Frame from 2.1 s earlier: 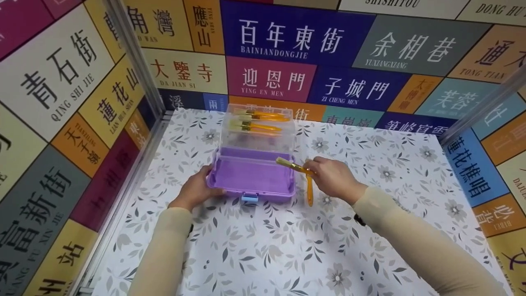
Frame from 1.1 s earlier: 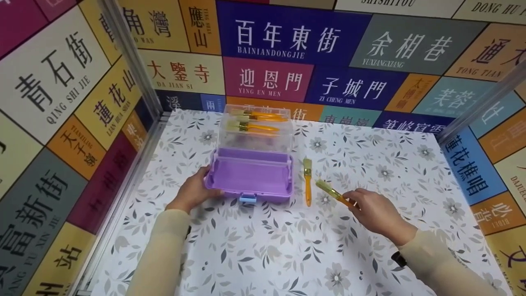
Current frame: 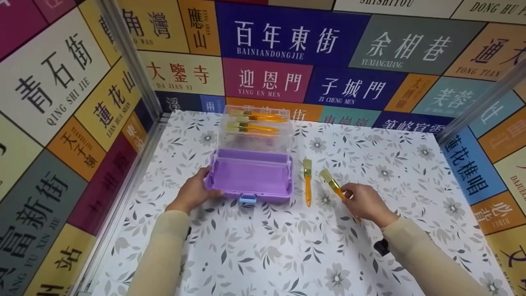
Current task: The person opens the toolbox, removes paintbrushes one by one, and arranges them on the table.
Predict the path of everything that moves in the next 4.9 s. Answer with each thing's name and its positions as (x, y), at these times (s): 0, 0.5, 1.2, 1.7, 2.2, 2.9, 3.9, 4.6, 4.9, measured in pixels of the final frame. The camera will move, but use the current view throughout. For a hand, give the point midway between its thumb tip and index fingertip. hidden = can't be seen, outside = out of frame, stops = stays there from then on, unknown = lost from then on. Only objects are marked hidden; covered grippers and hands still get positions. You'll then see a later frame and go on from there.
orange-handled paintbrush: (339, 192) (329, 186) (320, 181) (318, 180) (318, 180) (316, 185) stops
right hand: (347, 192) (338, 183) (330, 182) (328, 182) (327, 182) (334, 181) (342, 182) (327, 170) (315, 158)

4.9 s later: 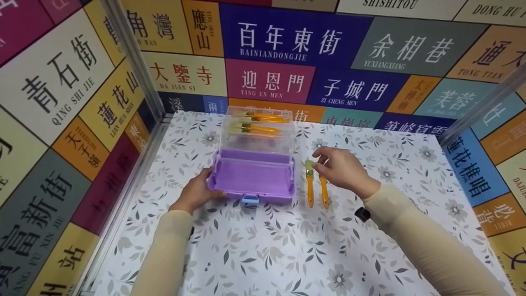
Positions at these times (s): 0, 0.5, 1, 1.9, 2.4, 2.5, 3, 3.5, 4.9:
orange-handled paintbrush: (255, 131) (255, 131) (255, 131) (254, 131) (254, 130) (254, 130) (255, 130) (260, 124) (314, 179)
right hand: (318, 158) (295, 137) (278, 128) (266, 132) (266, 131) (265, 131) (268, 129) (273, 125) (327, 182)

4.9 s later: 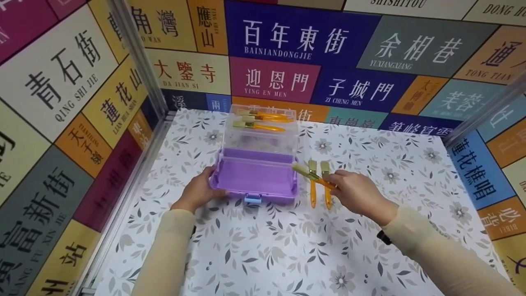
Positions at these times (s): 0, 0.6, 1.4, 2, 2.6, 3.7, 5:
orange-handled paintbrush: (318, 179) (346, 205) (354, 198) (350, 189) (344, 184) (338, 183) (339, 184)
right hand: (331, 183) (357, 211) (362, 204) (355, 191) (350, 185) (344, 187) (346, 189)

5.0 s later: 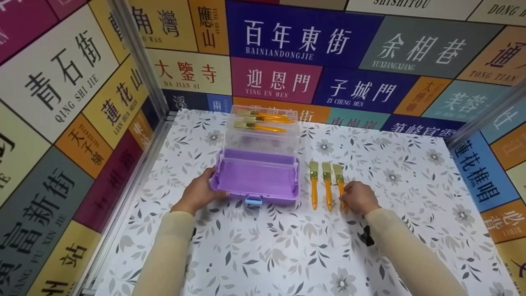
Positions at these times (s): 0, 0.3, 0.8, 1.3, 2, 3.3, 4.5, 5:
right hand: (348, 191) (352, 188) (360, 190) (361, 200) (351, 198) (312, 158) (273, 122) (267, 124)

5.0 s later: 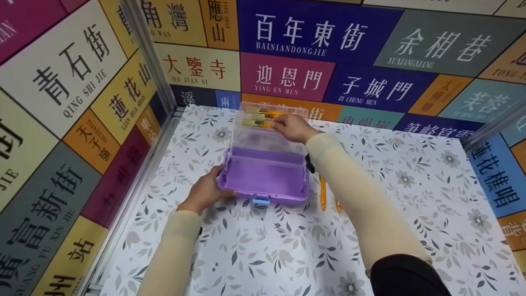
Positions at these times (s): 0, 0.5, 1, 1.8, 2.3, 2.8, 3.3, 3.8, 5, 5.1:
orange-handled paintbrush: (268, 124) (267, 127) (267, 128) (266, 130) (266, 128) (270, 126) (282, 122) (314, 141) (374, 207) (379, 210)
right hand: (277, 122) (276, 125) (276, 127) (275, 130) (276, 128) (280, 125) (296, 124) (326, 143) (387, 215) (390, 216)

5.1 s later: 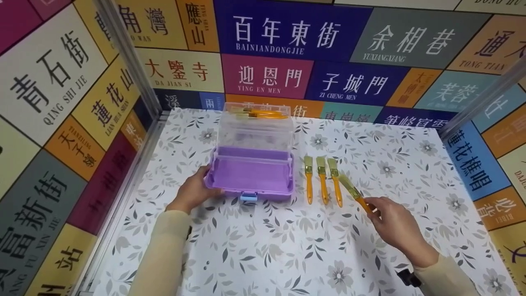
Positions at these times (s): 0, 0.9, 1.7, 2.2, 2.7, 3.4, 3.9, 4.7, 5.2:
orange-handled paintbrush: (360, 198) (360, 187) (350, 181) stops
right hand: (371, 204) (368, 188) (356, 181) (353, 182) (354, 183) (356, 184) (361, 179) (351, 183) (345, 184)

